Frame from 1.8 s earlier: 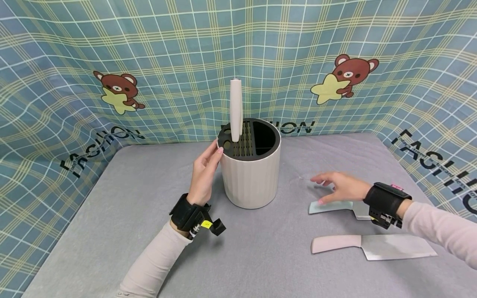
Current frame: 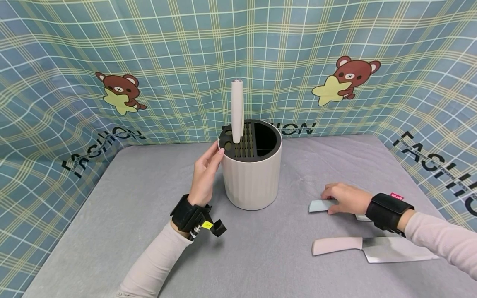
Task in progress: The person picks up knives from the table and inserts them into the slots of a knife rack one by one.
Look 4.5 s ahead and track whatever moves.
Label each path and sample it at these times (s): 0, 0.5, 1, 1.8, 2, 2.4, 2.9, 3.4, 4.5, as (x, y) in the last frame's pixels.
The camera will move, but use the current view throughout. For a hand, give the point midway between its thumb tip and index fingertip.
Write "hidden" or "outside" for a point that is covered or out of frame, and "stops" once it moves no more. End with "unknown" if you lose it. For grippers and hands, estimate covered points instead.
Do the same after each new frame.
blue-handled kitchen knife: (359, 216) (358, 209) (352, 196) (340, 177) (338, 171) (331, 159) (328, 153) (326, 153) (337, 137)
right hand: (326, 211) (327, 202) (323, 186) (319, 164) (320, 158) (328, 142) (330, 133) (338, 127) (368, 108)

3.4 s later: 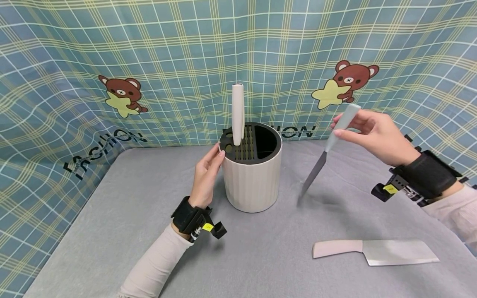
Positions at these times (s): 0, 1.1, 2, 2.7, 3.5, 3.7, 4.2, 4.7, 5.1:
blue-handled kitchen knife: (325, 155) (336, 139) (337, 119) (316, 113) (300, 108) (294, 103) (285, 96) (262, 117) (253, 135)
right hand: (337, 129) (366, 111) (372, 91) (351, 84) (331, 73) (323, 65) (307, 55) (271, 85) (260, 107)

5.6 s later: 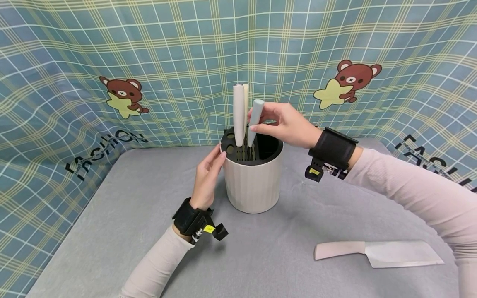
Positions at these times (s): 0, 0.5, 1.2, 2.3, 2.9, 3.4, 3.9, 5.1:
right hand: (251, 123) (242, 133) (241, 136) (268, 149) (293, 170) (308, 196) (315, 221) (326, 253)

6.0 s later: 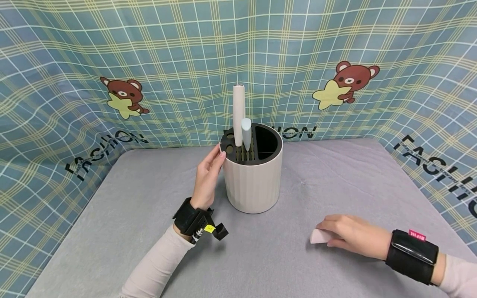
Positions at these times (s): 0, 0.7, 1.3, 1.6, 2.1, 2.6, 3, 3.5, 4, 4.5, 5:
pink-handled cleaver: (362, 242) (355, 228) (343, 209) (334, 195) (327, 174) (321, 166) (325, 160) (331, 151) (339, 141) (336, 127) (324, 118)
right hand: (323, 241) (319, 222) (312, 201) (312, 186) (325, 158) (342, 133) (358, 125) (371, 119) (388, 110) (389, 98) (372, 89)

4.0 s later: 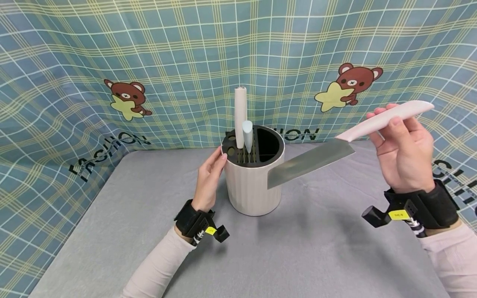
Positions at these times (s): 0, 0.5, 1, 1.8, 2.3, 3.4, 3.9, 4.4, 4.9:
pink-handled cleaver: (341, 144) (338, 129) (326, 120) (312, 109) (298, 101) (280, 123) (273, 128) (269, 126) (268, 129)
right hand: (391, 112) (391, 101) (375, 91) (354, 70) (331, 54) (305, 85) (287, 104) (270, 122) (269, 127)

